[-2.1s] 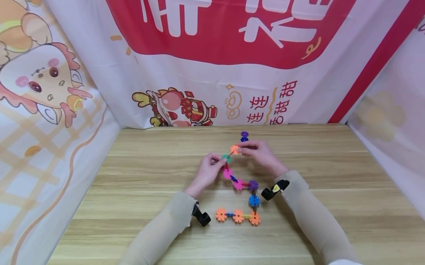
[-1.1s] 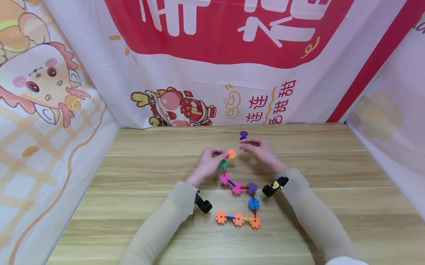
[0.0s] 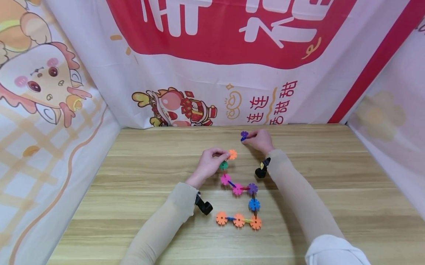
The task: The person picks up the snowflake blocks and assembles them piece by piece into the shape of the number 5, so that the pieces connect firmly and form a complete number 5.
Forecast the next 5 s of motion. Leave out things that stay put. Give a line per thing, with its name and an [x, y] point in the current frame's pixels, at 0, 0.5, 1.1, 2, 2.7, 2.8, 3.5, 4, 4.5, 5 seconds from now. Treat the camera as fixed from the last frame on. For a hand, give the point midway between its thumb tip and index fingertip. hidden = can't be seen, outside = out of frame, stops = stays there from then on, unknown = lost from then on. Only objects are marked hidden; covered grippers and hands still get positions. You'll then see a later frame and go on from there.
dark blue snowflake block: [244, 140] [245, 141] [244, 147] [242, 156] [239, 156] [239, 156] [239, 156] [238, 157] stops
right hand: [242, 140] [242, 142] [242, 147] [240, 156] [237, 157] [237, 157] [237, 157] [237, 158] [236, 149] [231, 154]

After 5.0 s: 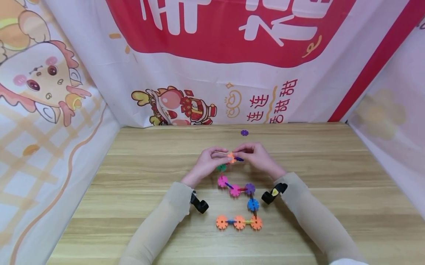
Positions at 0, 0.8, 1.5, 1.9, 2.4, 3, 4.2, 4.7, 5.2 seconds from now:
purple snowflake block: [244, 132] [244, 132] [244, 132] [244, 132] [244, 133] [244, 133] [243, 156] stops
right hand: [231, 153] [231, 153] [230, 151] [231, 147] [244, 131] [242, 134] [240, 156] stops

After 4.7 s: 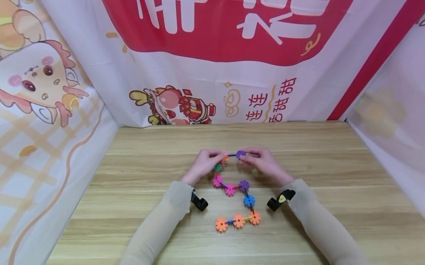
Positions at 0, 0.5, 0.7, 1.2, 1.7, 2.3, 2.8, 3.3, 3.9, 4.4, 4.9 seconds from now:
multicolored snowflake block chain: [230, 190] [230, 191] [230, 190] [231, 190] [231, 189] [229, 179] [227, 174] [227, 174] [229, 174] [225, 167] [225, 165]
dark blue snowflake block: [232, 155] [233, 157] [234, 157] [235, 157] [235, 154] [231, 147] [231, 146] [229, 146] [229, 147] [228, 156] [228, 165]
purple snowflake block: [241, 155] [241, 155] [240, 155] [239, 156] [239, 152] [237, 147] [236, 146] [235, 147] [234, 147] [234, 156] [235, 165]
left hand: [225, 154] [226, 158] [227, 158] [227, 159] [227, 156] [221, 144] [221, 141] [220, 142] [219, 145] [219, 150] [217, 157]
right hand: [237, 155] [237, 155] [236, 155] [236, 155] [235, 151] [239, 151] [238, 183] [237, 201] [237, 193] [233, 168] [232, 143]

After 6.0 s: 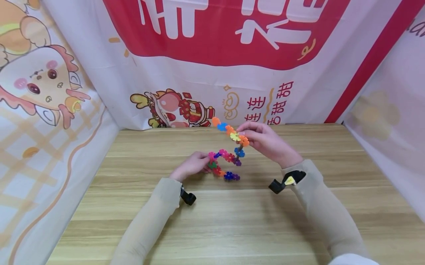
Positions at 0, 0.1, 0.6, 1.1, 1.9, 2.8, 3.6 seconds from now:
multicolored snowflake block chain: [223, 153] [224, 151] [227, 151] [233, 152] [230, 149] [231, 152] [233, 163]
dark blue snowflake block: [229, 176] [229, 177] [222, 178] [219, 176] [215, 174] [215, 176] [225, 192]
purple snowflake block: [236, 177] [235, 179] [221, 184] [214, 179] [210, 174] [210, 174] [218, 189]
left hand: [210, 159] [210, 154] [212, 132] [215, 134] [210, 130] [206, 126] [211, 137]
right hand: [236, 133] [236, 133] [228, 132] [224, 134] [237, 148] [236, 160] [240, 170]

